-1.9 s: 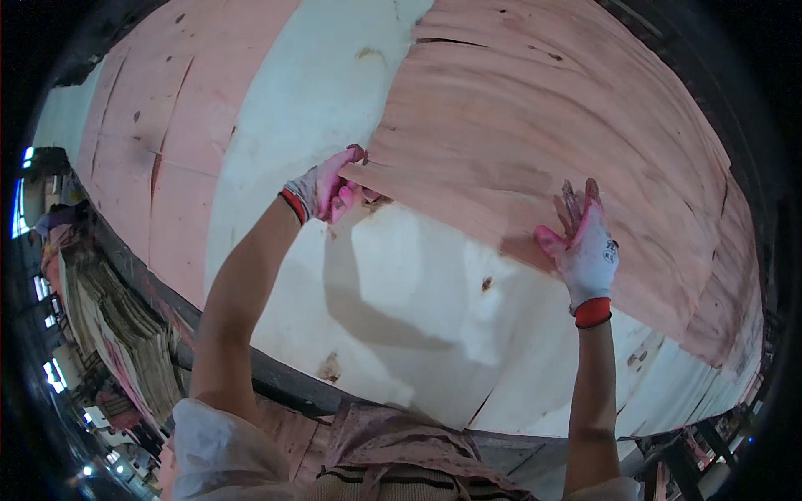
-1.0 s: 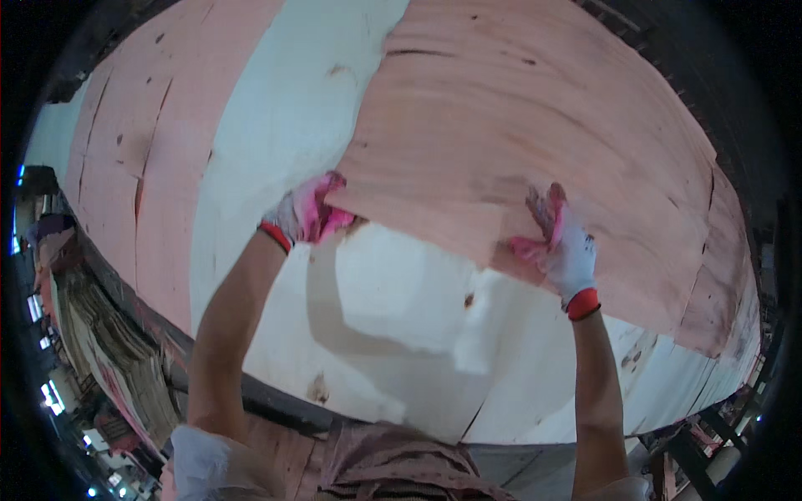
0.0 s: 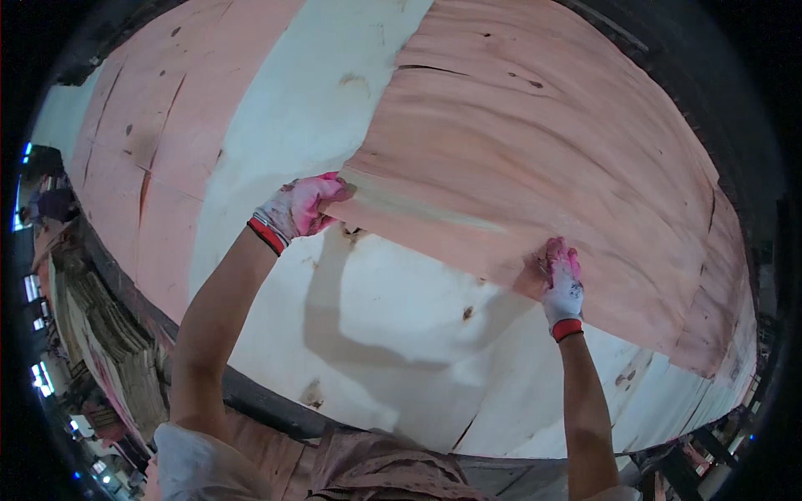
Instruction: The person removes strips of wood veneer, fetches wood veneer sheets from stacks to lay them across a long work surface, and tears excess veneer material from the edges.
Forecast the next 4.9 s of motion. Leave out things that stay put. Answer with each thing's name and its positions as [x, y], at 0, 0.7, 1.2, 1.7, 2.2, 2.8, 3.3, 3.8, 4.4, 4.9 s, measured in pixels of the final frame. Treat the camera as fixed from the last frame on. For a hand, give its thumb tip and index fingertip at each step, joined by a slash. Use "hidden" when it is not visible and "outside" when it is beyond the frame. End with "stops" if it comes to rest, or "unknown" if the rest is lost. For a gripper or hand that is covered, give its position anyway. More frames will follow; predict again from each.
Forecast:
narrow metal veneer knife: [550, 261] [545, 252] [550, 253] [580, 242] [428, 197] [382, 172] [381, 173] [542, 305] [514, 252] [513, 253]
thin tan veneer strip: [388, 198] [388, 198] [414, 203] [389, 185] [384, 185] [371, 188] [372, 187] [382, 190] [377, 189] [384, 195]
left hand: [336, 186]/[348, 180] [383, 184]/[381, 159] [363, 183]/[369, 160] [351, 178]/[352, 173] [359, 179]/[360, 189] [362, 176]/[361, 191] [363, 173]/[368, 192] [347, 173]/[351, 187] [364, 208]/[350, 176] [354, 191]/[362, 169]
right hand: [552, 279]/[556, 243] [550, 276]/[548, 237] [548, 271]/[551, 238] [573, 245]/[588, 224] [429, 211]/[435, 217] [387, 179]/[402, 179] [387, 179]/[401, 180] [535, 305]/[539, 317] [495, 257]/[497, 257] [494, 255]/[497, 252]

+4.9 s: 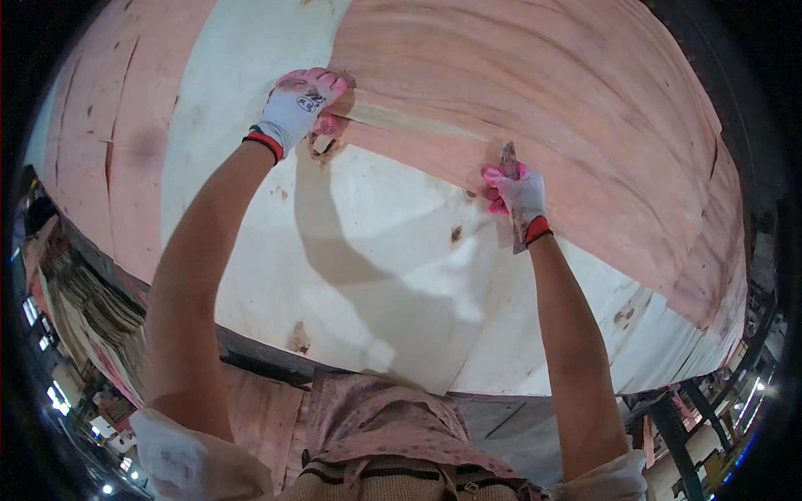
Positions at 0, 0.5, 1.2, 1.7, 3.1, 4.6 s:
narrow metal veneer knife: [511, 173] [516, 173] [516, 169] [522, 171] [508, 174] [364, 237]
thin tan veneer strip: [363, 109] [376, 117] [393, 118] [320, 117] [181, 135] [240, 133]
left hand: [330, 108]/[337, 84] [336, 108]/[346, 99] [360, 102]/[373, 89] [372, 123]/[376, 116] [171, 131]/[189, 117] [229, 124]/[246, 117]
right hand: [490, 174]/[492, 171] [492, 175]/[497, 174] [494, 167]/[495, 169] [498, 172]/[502, 173] [486, 174]/[497, 185] [370, 246]/[369, 206]

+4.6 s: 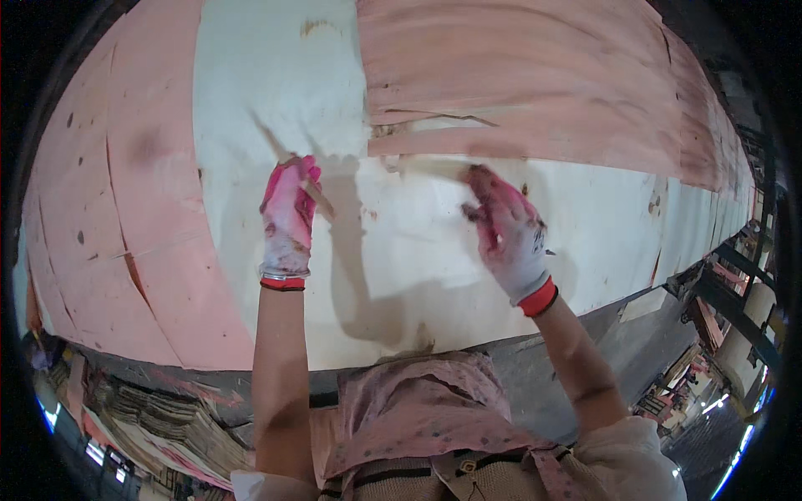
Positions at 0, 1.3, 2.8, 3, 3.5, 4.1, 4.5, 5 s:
narrow metal veneer knife: [481, 215] [523, 395] [263, 357] [286, 312] [166, 368] [134, 365] [115, 380] [100, 392]
thin tan veneer strip: [298, 172] [309, 237] [254, 472] [233, 481] outside hidden hidden hidden
left hand: [285, 166]/[294, 154] [302, 233]/[313, 223] [260, 474]/[262, 472] [237, 486]/[235, 486] outside [170, 453]/[169, 450] [135, 424]/[135, 422] [132, 429]/[133, 427]
right hand: [485, 222]/[478, 188] [515, 395]/[525, 387] [274, 364]/[264, 356] [287, 320]/[294, 318] [170, 375]/[169, 368] [137, 369]/[137, 366] [128, 342]/[129, 337] [101, 397]/[103, 394]

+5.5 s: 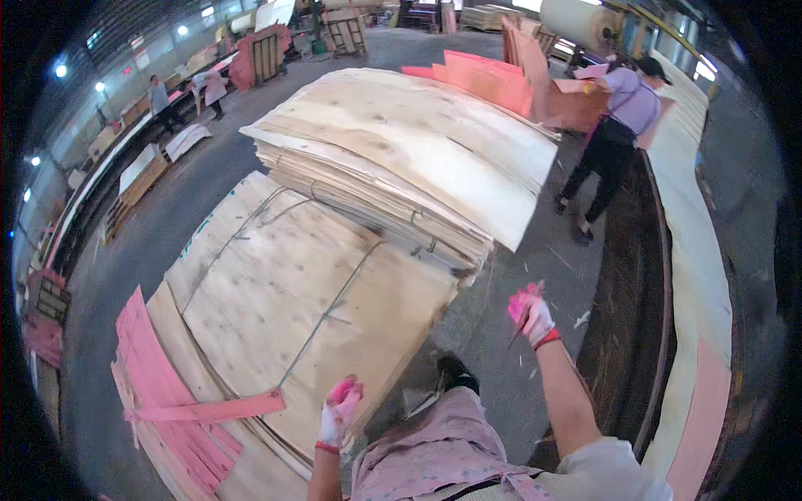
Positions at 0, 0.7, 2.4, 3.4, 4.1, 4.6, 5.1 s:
narrow metal veneer knife: [523, 318] [557, 193] hidden hidden hidden hidden hidden
pale veneer sheet: [414, 138] [436, 133] [433, 165] [386, 275] hidden hidden hidden
left hand: [356, 392]/[355, 381] [427, 245]/[420, 240] [415, 263]/[424, 263] outside unknown
right hand: [522, 296]/[522, 289] [554, 181]/[543, 179] [564, 209]/[564, 216] [434, 357]/[427, 369] outside unknown

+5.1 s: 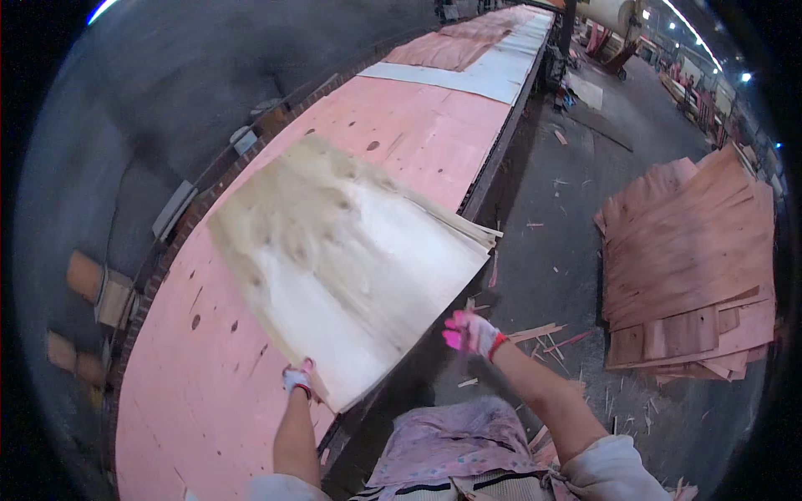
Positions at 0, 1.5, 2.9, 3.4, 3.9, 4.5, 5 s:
narrow metal veneer knife: [469, 313] [560, 105] [542, 140] [548, 129] [520, 148] [491, 222] [484, 148]
pale veneer sheet: [345, 263] [469, 117] [462, 128] [454, 127] stops
pale veneer sheet: hidden [347, 242] [347, 242] [347, 242] [372, 251] [372, 248] [390, 226]
left hand: [306, 362]/[297, 371] [447, 184]/[457, 184] [506, 195]/[496, 202] [556, 219]/[561, 219] [517, 277]/[515, 280] [497, 283]/[498, 278] [454, 281]/[458, 272]
right hand: [455, 319]/[454, 314] [552, 89]/[551, 93] [532, 130]/[531, 137] [539, 130]/[535, 133] [517, 151]/[513, 156] [488, 226]/[483, 234] [485, 151]/[480, 151]

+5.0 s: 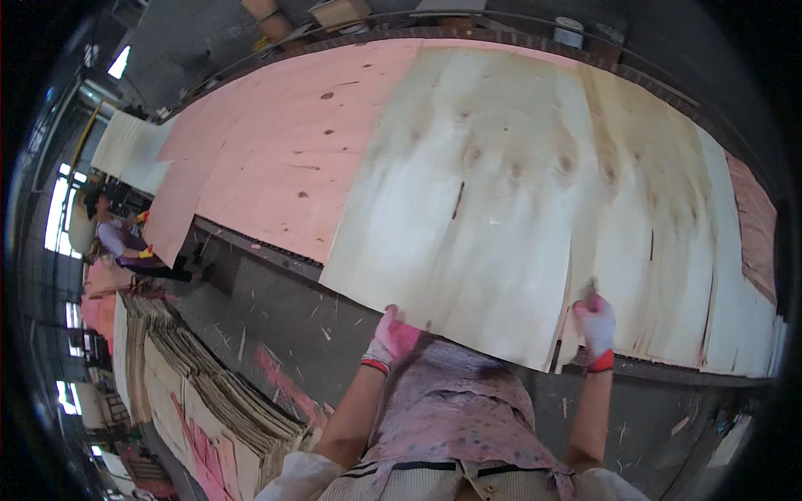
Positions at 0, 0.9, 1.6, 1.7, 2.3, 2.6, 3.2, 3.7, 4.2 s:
narrow metal veneer knife: [590, 301] [398, 296] [471, 355] [464, 357] [492, 330] [487, 328] [467, 323] [495, 326] [498, 313]
pale veneer sheet: [470, 207] [281, 189] [286, 176] stops
pale veneer sheet: hidden [447, 209] [465, 209] [467, 206] [486, 190] [483, 190] [484, 190] [488, 195] [482, 182]
left hand: [391, 305]/[412, 306] [200, 267]/[211, 257] [343, 291]/[354, 304] [356, 290]/[364, 300] [377, 276]/[390, 305] [356, 255]/[361, 263] [355, 250]/[368, 264] [354, 253]/[368, 271] [342, 276]/[349, 286]
right hand: [583, 303]/[587, 294] [384, 302]/[389, 305] [478, 338]/[475, 334] [479, 340]/[474, 336] [521, 314]/[512, 315] [497, 306]/[491, 305] [489, 307]/[485, 306] [490, 314]/[487, 318] [485, 307]/[489, 312]

